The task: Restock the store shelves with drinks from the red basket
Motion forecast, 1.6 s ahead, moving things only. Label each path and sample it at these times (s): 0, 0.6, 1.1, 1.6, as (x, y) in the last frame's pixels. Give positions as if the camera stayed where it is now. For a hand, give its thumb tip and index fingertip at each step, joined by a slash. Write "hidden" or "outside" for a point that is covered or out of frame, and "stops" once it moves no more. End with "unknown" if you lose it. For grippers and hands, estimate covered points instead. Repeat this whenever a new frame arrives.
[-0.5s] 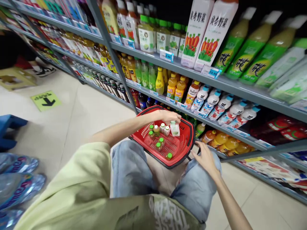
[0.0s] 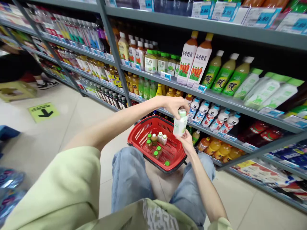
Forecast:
white coconut water bottle with green cap: (180, 124) (192, 131) (194, 133) (232, 128)
left hand: (178, 117)/(186, 117) (201, 117)/(196, 116) (209, 123)/(208, 123) (226, 143)/(225, 126)
right hand: (176, 136)/(179, 129) (194, 140)/(183, 137) (196, 133)/(199, 125) (242, 124)/(243, 117)

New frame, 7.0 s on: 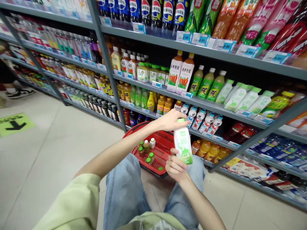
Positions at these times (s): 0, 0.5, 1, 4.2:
white coconut water bottle with green cap: (183, 142) (175, 134) (181, 142) hidden
left hand: (190, 122)/(183, 126) (181, 117)/(180, 120) (193, 129)/(192, 124) (153, 144)/(153, 140)
right hand: (181, 150)/(174, 153) (169, 147)/(176, 139) (175, 142)/(181, 133) (193, 157)/(188, 157)

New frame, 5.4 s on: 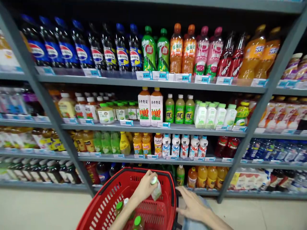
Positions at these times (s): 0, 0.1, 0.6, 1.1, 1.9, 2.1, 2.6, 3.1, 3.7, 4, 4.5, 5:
white coconut water bottle with green cap: (155, 188) (157, 187) (164, 181) (170, 189) (164, 187) (173, 193) (225, 177) (251, 179) (256, 186) (254, 186) (259, 168) (246, 111)
left hand: (155, 183)/(157, 181) (157, 180)/(159, 178) (167, 163)/(166, 161) (170, 162)/(165, 166) (168, 158)/(167, 161) (180, 164)/(180, 168) (236, 163)/(234, 162) (252, 131)/(249, 119) (220, 119)/(223, 108) (219, 119)/(222, 108) (223, 119)/(222, 106) (221, 110)/(222, 100)
right hand: (179, 211)/(175, 190) (169, 212)/(169, 182) (159, 215)/(164, 189) (177, 193)/(168, 210) (163, 213)/(168, 184) (166, 209)/(171, 176) (223, 172)/(218, 158) (253, 170)/(242, 164) (259, 179)/(248, 174) (257, 179)/(247, 173) (263, 164)/(255, 156) (253, 104)/(246, 102)

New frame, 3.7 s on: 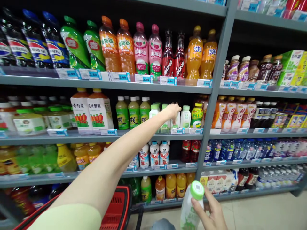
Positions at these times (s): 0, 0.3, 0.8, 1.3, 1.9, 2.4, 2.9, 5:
white coconut water bottle with green cap: (192, 206) (192, 205) (195, 181) (179, 116) (173, 118) (172, 119) (172, 120) hidden
left hand: (173, 124)/(179, 112) (173, 124)/(178, 112) (180, 124)/(181, 110) (177, 115)/(181, 104) (172, 104)/(171, 106) (167, 109)/(170, 105) (167, 109)/(169, 107) outside
right hand: (194, 197)/(191, 189) (194, 197)/(192, 187) (199, 178)/(197, 167) (189, 108)/(188, 106) (174, 111)/(174, 105) (174, 110)/(174, 106) (174, 110)/(174, 106) outside

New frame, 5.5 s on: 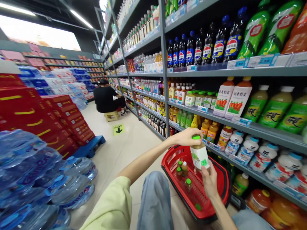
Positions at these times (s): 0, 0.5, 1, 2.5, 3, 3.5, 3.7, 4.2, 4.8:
lime juice bottle with green cap and white label: (199, 153) (203, 151) (225, 147) hidden hidden hidden hidden (197, 100) (197, 100)
lime juice bottle with green cap and white label: (198, 207) (198, 207) (198, 207) (198, 207) (198, 207) (199, 203) (202, 190) (199, 160) (190, 98)
left hand: (199, 142)/(201, 142) (204, 135)/(202, 139) (220, 146)/(219, 136) (189, 180)/(194, 180) (176, 161)/(178, 162) (182, 161)/(183, 162) (182, 162)/(185, 163) (194, 165)/(197, 153) (186, 153)/(192, 152)
right hand: (200, 165)/(201, 160) (214, 158)/(198, 165) (217, 151)/(223, 142) unknown

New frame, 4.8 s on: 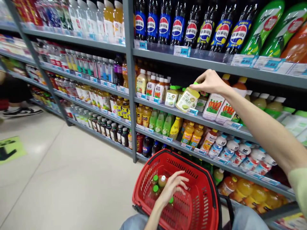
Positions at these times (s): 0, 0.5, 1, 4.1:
left hand: (180, 179)/(185, 172) (183, 182)/(184, 183) (170, 208)/(168, 207) (250, 95)/(246, 90)
right hand: (191, 87)/(195, 90) (179, 90)/(185, 88) (173, 117)/(174, 121) (253, 96)/(253, 92)

